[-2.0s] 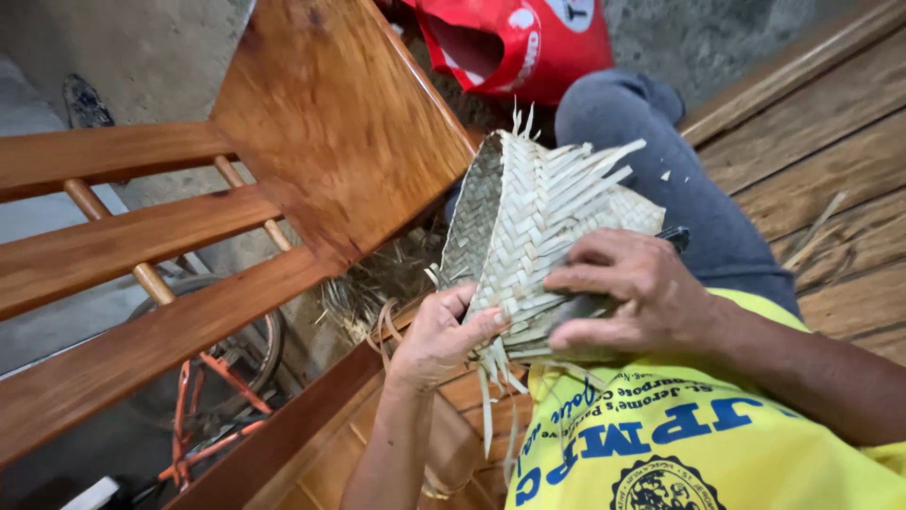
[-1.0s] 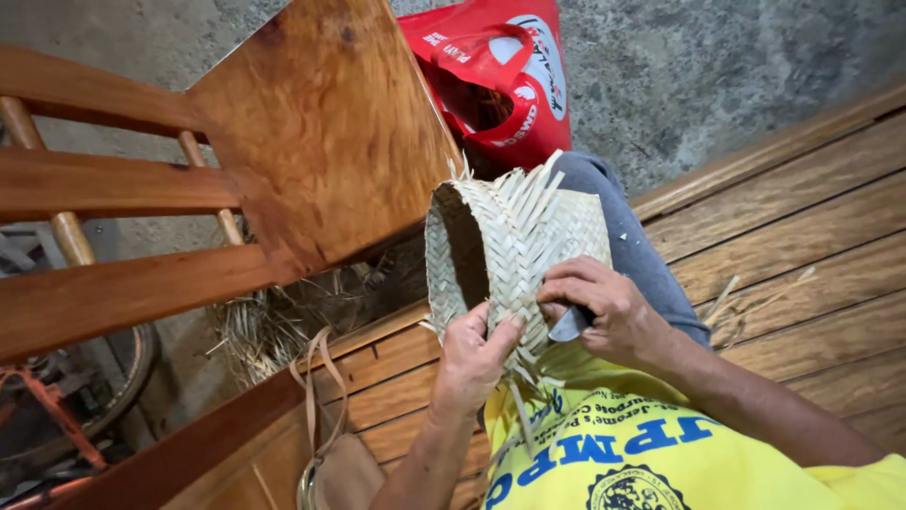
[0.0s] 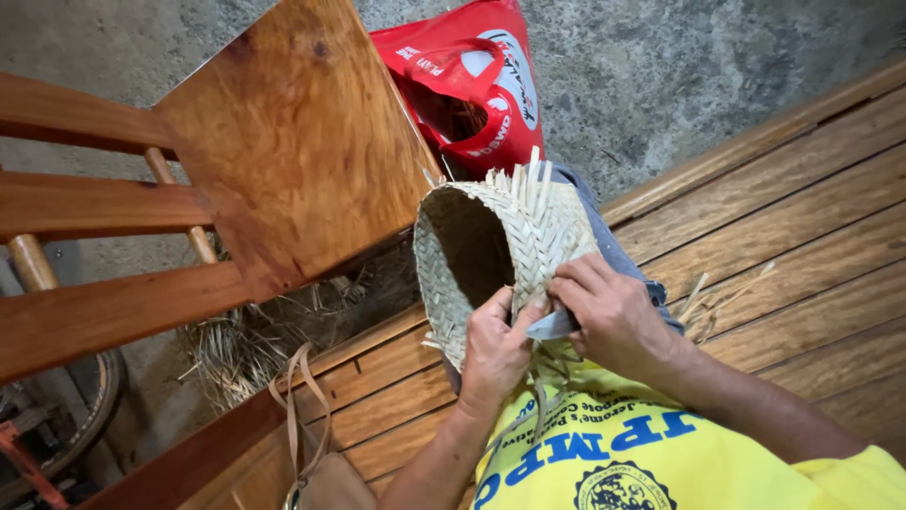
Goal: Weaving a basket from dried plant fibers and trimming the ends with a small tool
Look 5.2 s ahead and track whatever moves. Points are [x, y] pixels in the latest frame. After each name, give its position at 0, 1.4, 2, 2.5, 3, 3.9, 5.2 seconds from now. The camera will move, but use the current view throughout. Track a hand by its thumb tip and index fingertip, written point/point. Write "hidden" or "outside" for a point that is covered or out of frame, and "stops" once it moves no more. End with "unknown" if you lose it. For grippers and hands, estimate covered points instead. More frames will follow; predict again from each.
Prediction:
woven fiber basket: [503, 262] [495, 249] [504, 247] [515, 284] [511, 283] [507, 270] [525, 280]
black-handled knife: [587, 315] [548, 284] [545, 261] [545, 255] [552, 245] [562, 255] [620, 240]
left hand: [542, 301]/[542, 313] [498, 311]/[493, 321] [503, 316]/[506, 301] [469, 289]/[477, 305] [482, 309]/[473, 277] [483, 271]/[474, 241] [490, 270]/[492, 249]
right hand: [559, 303]/[550, 291] [511, 292]/[519, 281] [522, 278]/[529, 272] [522, 274]/[538, 258] [532, 259]/[543, 254] [538, 254]/[539, 251] [646, 187]/[596, 205]

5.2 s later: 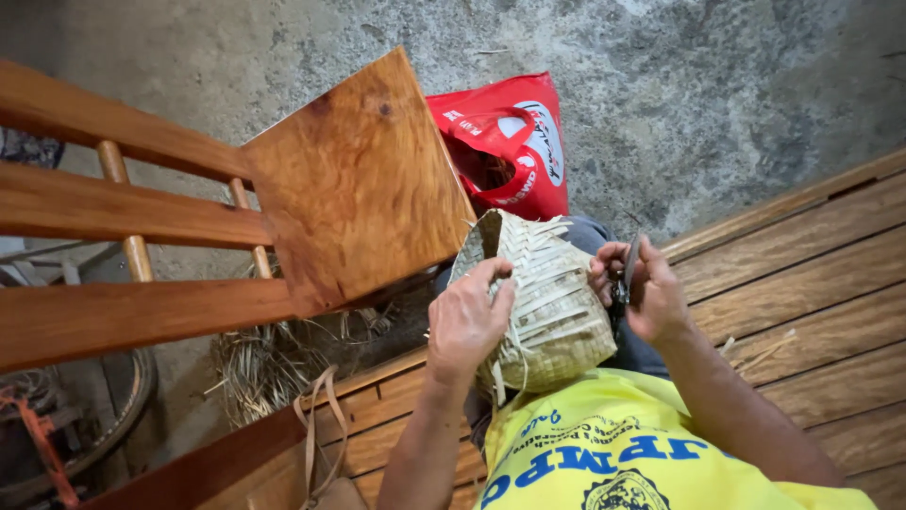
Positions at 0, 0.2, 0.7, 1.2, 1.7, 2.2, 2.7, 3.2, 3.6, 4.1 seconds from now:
woven fiber basket: [538, 300] [543, 297] [555, 304] [557, 304] [559, 306] [563, 302] stops
black-handled knife: [624, 280] [617, 289] [559, 251] [565, 226] [564, 215] [578, 219] [599, 223] [606, 222] [601, 227] [608, 233]
left hand: [508, 289]/[511, 272] [516, 280]/[510, 273] [509, 275]/[509, 277] [519, 281]/[515, 275] [525, 281]/[521, 277] [527, 280]/[521, 278] [527, 283]/[523, 281] [530, 282]/[527, 281] stops
right hand: [647, 235]/[603, 249] [624, 249]/[614, 255] [560, 246]/[544, 237] [527, 252]/[526, 244] [517, 266]/[517, 263] [524, 270]/[530, 263] [533, 283]/[539, 268] [534, 281]/[550, 266] [536, 290]/[547, 265] [535, 289]/[547, 265]

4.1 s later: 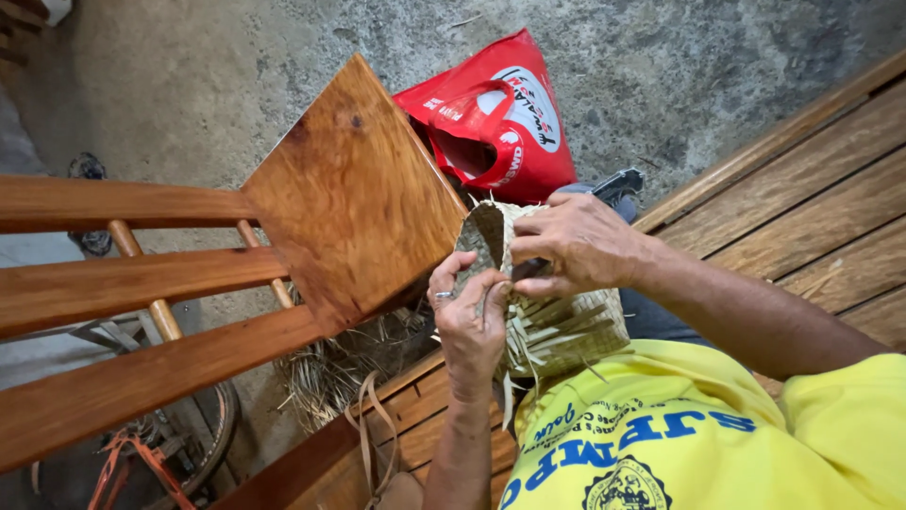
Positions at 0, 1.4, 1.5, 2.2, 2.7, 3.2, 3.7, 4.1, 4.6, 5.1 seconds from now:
woven fiber basket: [545, 293] [544, 289] [545, 287] [542, 286] [544, 288] [534, 291] [524, 295] stops
black-handled knife: [580, 217] [591, 225] [593, 226] [608, 225] [616, 226] [570, 240] [581, 255] [584, 258] [583, 260] [626, 233]
small fiber clipping: hidden hidden hidden hidden hidden [461, 275] [386, 251] [397, 237] stops
left hand: [513, 282]/[508, 280] [515, 279]/[512, 277] [514, 279]/[511, 277] [517, 278]/[514, 274] [515, 280]/[514, 274] [452, 274]/[459, 272] [394, 255]/[375, 243] [490, 334]/[489, 317] [490, 320]/[488, 319] [498, 312]/[508, 317]
right hand: [516, 288]/[525, 261] [517, 285]/[518, 262] [519, 287]/[519, 262] [522, 282]/[530, 267] [524, 284]/[534, 267] [544, 272]/[538, 217] [541, 283]/[537, 230] [540, 286]/[537, 234] [540, 288]/[539, 235] [579, 256]/[575, 218]

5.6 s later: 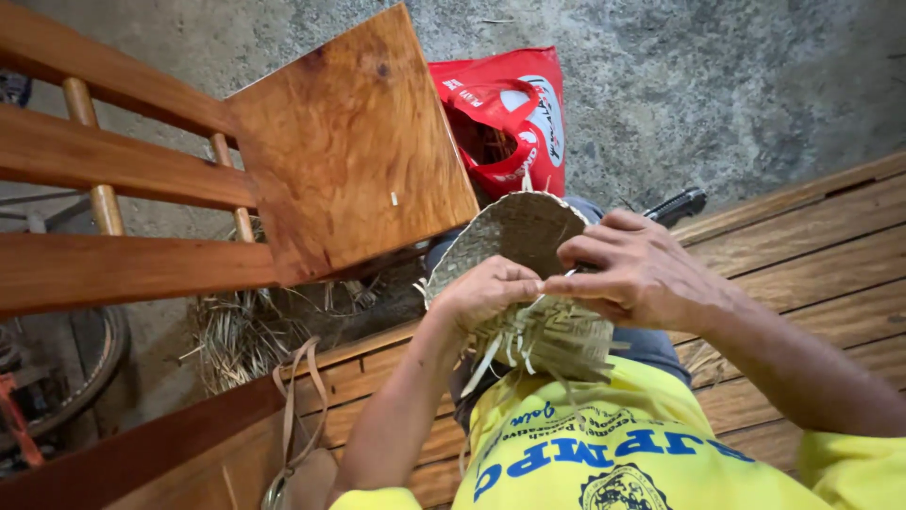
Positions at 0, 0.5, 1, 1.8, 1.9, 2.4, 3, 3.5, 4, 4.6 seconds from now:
woven fiber basket: [524, 283] [523, 289] [521, 288] [522, 286] [523, 286] [523, 287] [526, 288] [528, 281] [531, 273] [475, 285]
black-handled knife: [648, 224] [640, 224] [632, 222] [623, 223] [625, 223] [629, 228] [645, 247] [638, 244] [650, 245] [582, 245]
left hand: [535, 292]/[537, 303] [556, 293]/[547, 308] [555, 294]/[554, 306] [558, 293]/[566, 307] [554, 293]/[561, 306] [557, 291]/[557, 307] [563, 299]/[561, 313] [550, 294]/[550, 309] [537, 286]/[537, 299] [425, 338]/[425, 338]
right hand: [567, 285]/[554, 288] [558, 307]/[551, 304] [547, 313]/[551, 303] [545, 315]/[550, 308] [547, 317]/[551, 306] [554, 311]/[558, 300] [560, 326]/[570, 315] [553, 318]/[556, 307] [552, 306]/[553, 291] [473, 310]/[473, 289]

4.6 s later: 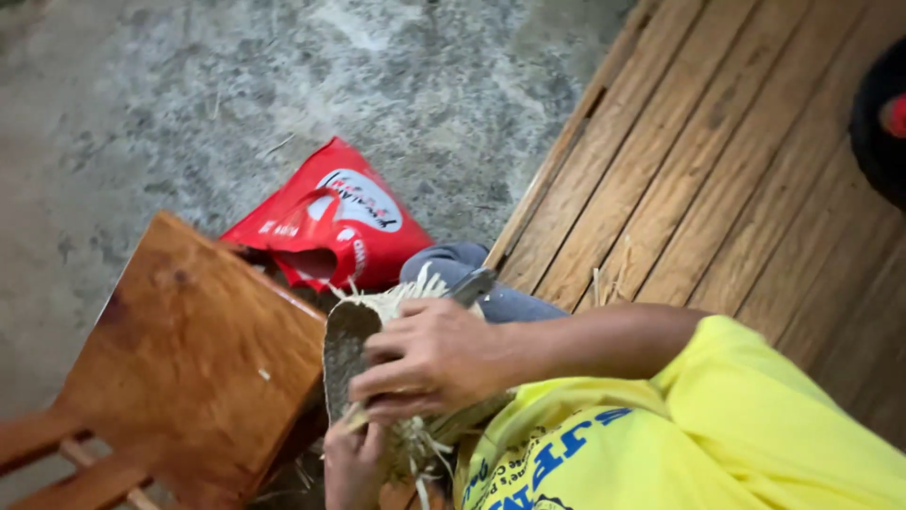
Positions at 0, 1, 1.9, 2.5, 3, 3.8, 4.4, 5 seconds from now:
woven fiber basket: [396, 361] [446, 327] [466, 315] [464, 330] [447, 332] [441, 326] stops
black-handled knife: [457, 302] [496, 303] [480, 289] [513, 304] [553, 294] [501, 365] [502, 361] [500, 352]
left hand: [382, 421]/[384, 419] [440, 352]/[440, 345] [458, 366]/[440, 328] [419, 358]/[411, 319] [434, 360]/[414, 312] [440, 365]/[413, 317] [444, 361]/[448, 352] [445, 358]/[444, 357]
right hand: [371, 412]/[364, 390] [452, 343]/[454, 319] [456, 303]/[447, 290] [493, 317]/[486, 302] [511, 337]/[509, 290] [466, 389]/[456, 375] [467, 363]/[463, 359] [466, 355]/[453, 351]

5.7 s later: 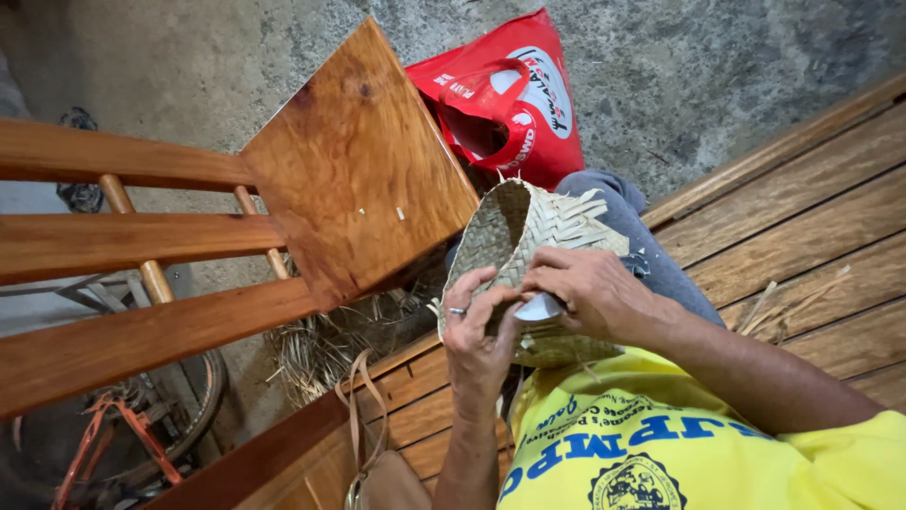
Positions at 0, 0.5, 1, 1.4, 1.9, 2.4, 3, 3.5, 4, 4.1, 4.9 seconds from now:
woven fiber basket: [535, 266] [542, 266] [550, 264] [553, 262] [557, 264] [556, 262] [554, 262] [552, 261] [554, 259] [553, 260] [560, 256]
black-handled knife: [578, 290] [577, 287] [574, 288] [573, 284] [628, 262] [649, 265] [647, 265] [649, 266] [631, 272] stops
right hand: [536, 300]/[537, 294] [548, 299]/[545, 293] [548, 295]/[535, 292] [543, 298]/[538, 289] [561, 277]/[563, 246] [555, 292]/[573, 278] [554, 284]/[573, 277] [558, 293]/[572, 279] [541, 294]/[566, 278] [539, 296]/[564, 278] [546, 294]/[565, 279]

